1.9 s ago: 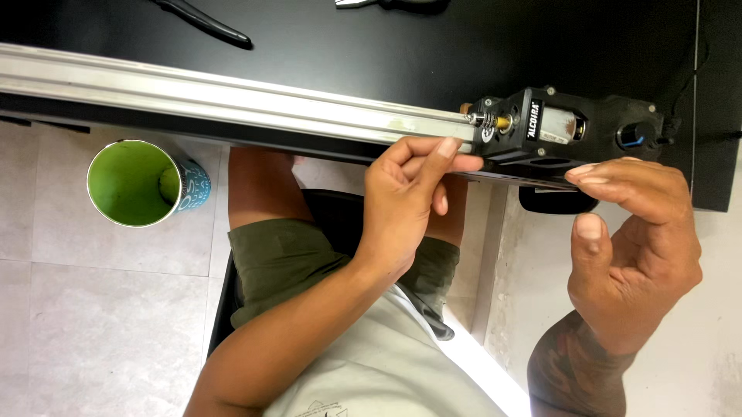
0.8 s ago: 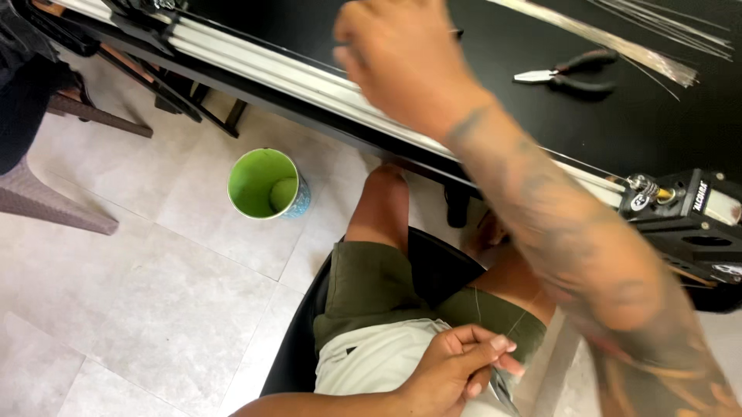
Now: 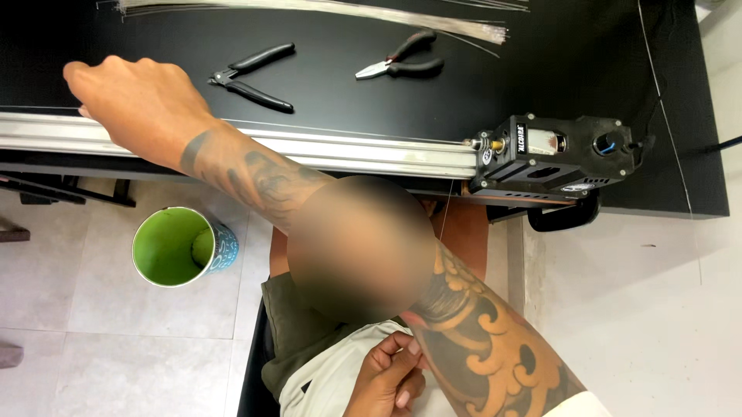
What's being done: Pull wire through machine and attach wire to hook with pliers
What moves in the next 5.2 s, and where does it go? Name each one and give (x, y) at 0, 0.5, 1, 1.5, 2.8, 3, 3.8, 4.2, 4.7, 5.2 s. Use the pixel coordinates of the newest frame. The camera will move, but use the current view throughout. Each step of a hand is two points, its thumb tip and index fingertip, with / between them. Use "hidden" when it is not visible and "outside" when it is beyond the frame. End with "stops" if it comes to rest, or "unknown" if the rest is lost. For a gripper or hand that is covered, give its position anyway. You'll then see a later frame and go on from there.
thin silver wire: (446, 211) (442, 205) (432, 199) (422, 195) (368, 300) (364, 300) (343, 301) (334, 300) (329, 300) (318, 300)
left hand: (416, 338)/(414, 354) (410, 339)/(411, 356) (400, 344)/(405, 354) (388, 347)/(394, 356) (358, 353)/(365, 361) (353, 353)/(360, 362) (330, 357)/(339, 364) (320, 357)/(330, 365) (310, 359)/(320, 366) (300, 357)/(308, 367)
right hand: (91, 103)/(101, 95) (84, 105)/(100, 101) (71, 108)/(88, 96) (66, 104)/(87, 100) (49, 103)/(71, 98) (47, 101)/(67, 99) (36, 103)/(58, 97) (30, 102)/(55, 99) (25, 100)/(54, 102) (18, 101)/(46, 101)

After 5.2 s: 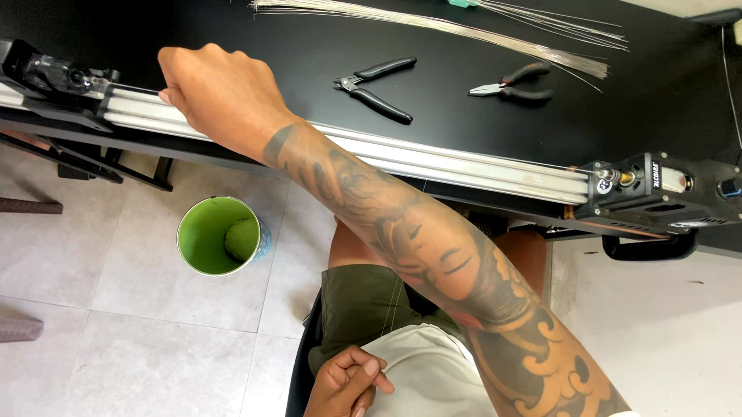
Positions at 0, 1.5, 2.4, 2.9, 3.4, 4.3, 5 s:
thin silver wire: (392, 306) (354, 298) (334, 297) (327, 286) (318, 279) (307, 251) (298, 242)
left hand: (375, 361)/(380, 372) (335, 365)/(342, 371) (313, 367)/(318, 374) (300, 368)/(307, 377) (288, 367)/(293, 374) (266, 362)/(272, 369) (252, 357)/(260, 363)
right hand: (169, 90)/(193, 92) (161, 90)/(181, 91) (163, 95)/(179, 89) (165, 95)/(177, 91) (167, 92)/(176, 94) (167, 82)/(170, 97) (156, 89)/(161, 96)

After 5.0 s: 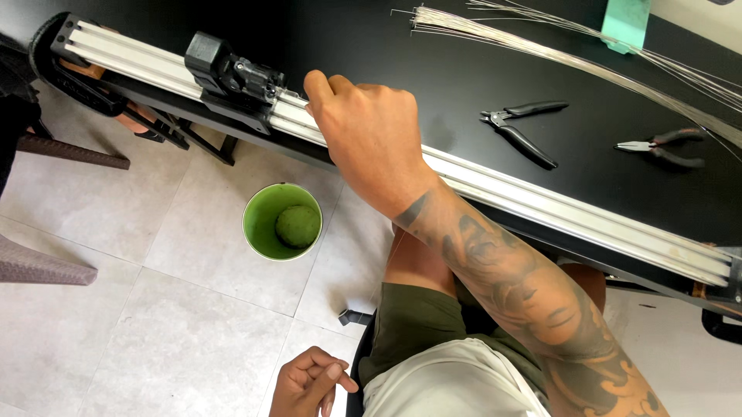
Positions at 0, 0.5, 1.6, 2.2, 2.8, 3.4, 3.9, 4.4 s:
thin silver wire: (392, 257) (385, 256) (389, 228) (385, 223) (377, 219) (369, 211) (361, 200) (349, 189)
left hand: (340, 365)/(345, 372) (330, 359)/(337, 366) (325, 350)/(330, 358) (320, 345)/(326, 352) (312, 340)/(318, 348) (303, 334)/(307, 341) (295, 327)/(301, 334) (285, 316)/(292, 322)
right hand: (322, 100)/(335, 112) (318, 97)/(333, 114) (444, 156)/(449, 152) (435, 146)/(443, 153) (421, 139)/(428, 148) (403, 131)/(409, 139) (391, 123)/(397, 134) (369, 119)/(381, 126)

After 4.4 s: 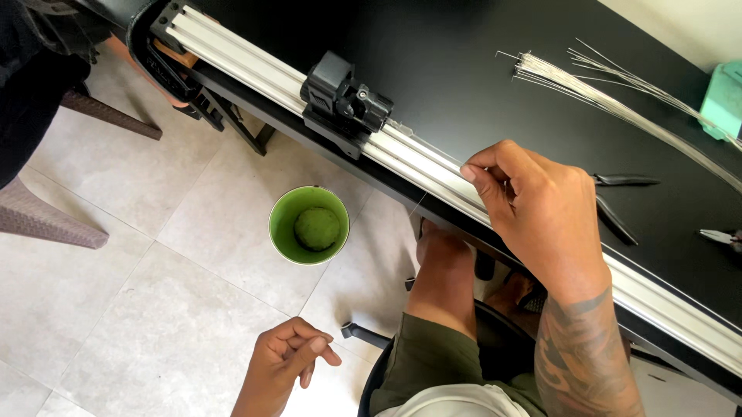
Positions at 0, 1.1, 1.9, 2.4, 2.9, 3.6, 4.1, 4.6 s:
black-handled wire cutters: (612, 188) (612, 188) (612, 188) (612, 188) (612, 188) (605, 205) (542, 118) (453, 127)
thin silver wire: (408, 218) (390, 200) (386, 191) (404, 196) (512, 197) (466, 174) (434, 158) (435, 149)
left hand: (323, 340)/(328, 346) (329, 290)/(334, 298) (350, 240)/(355, 247) (406, 247)/(408, 241) (520, 199)/(513, 188) (631, 350)/(654, 361) (435, 172)/(441, 164) (430, 155)/(434, 151)
right hand: (472, 166)/(483, 175) (444, 147)/(453, 156) (457, 155)/(467, 165) (669, 299)/(660, 297) outside (620, 259)/(632, 199) (555, 128)/(535, 104) (450, 147)/(463, 145)

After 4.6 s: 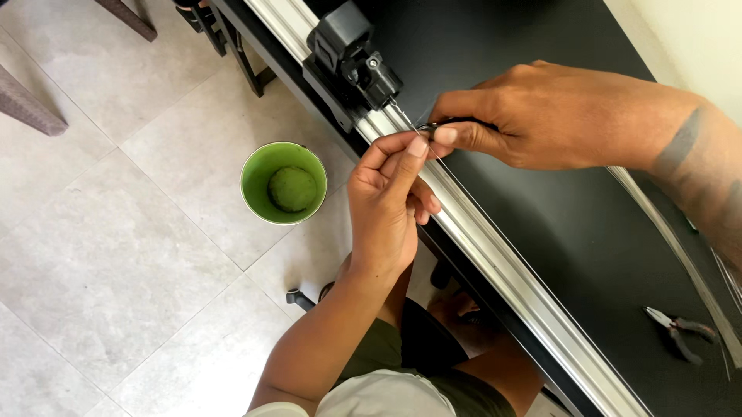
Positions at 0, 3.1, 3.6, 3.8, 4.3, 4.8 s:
black-handled wire cutters: (452, 124) outside (590, 409) (565, 363) outside outside
thin silver wire: (427, 139) outside (637, 390) (659, 365) (722, 289) (679, 198)
right hand: (442, 143)/(456, 145) outside outside/(608, 410) (561, 401)/(607, 385) outside outside

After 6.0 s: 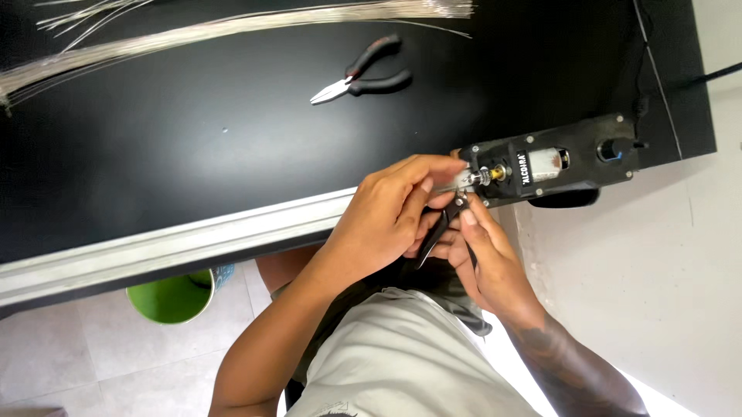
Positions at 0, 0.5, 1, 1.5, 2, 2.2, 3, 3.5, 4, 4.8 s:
black-handled wire cutters: (444, 226) (451, 218) (466, 213) (428, 342) (179, 320) outside outside outside outside outside
left hand: (426, 177)/(459, 168) (415, 186)/(457, 183) (410, 196)/(458, 185) (365, 272)/(389, 264) (273, 335)/(284, 333) (120, 389)/(121, 378) outside outside outside outside
right hand: (465, 213)/(433, 202) (469, 202)/(433, 198) (474, 205)/(454, 207) (438, 347)/(397, 342) (179, 327)/(153, 320) outside outside outside outside outside

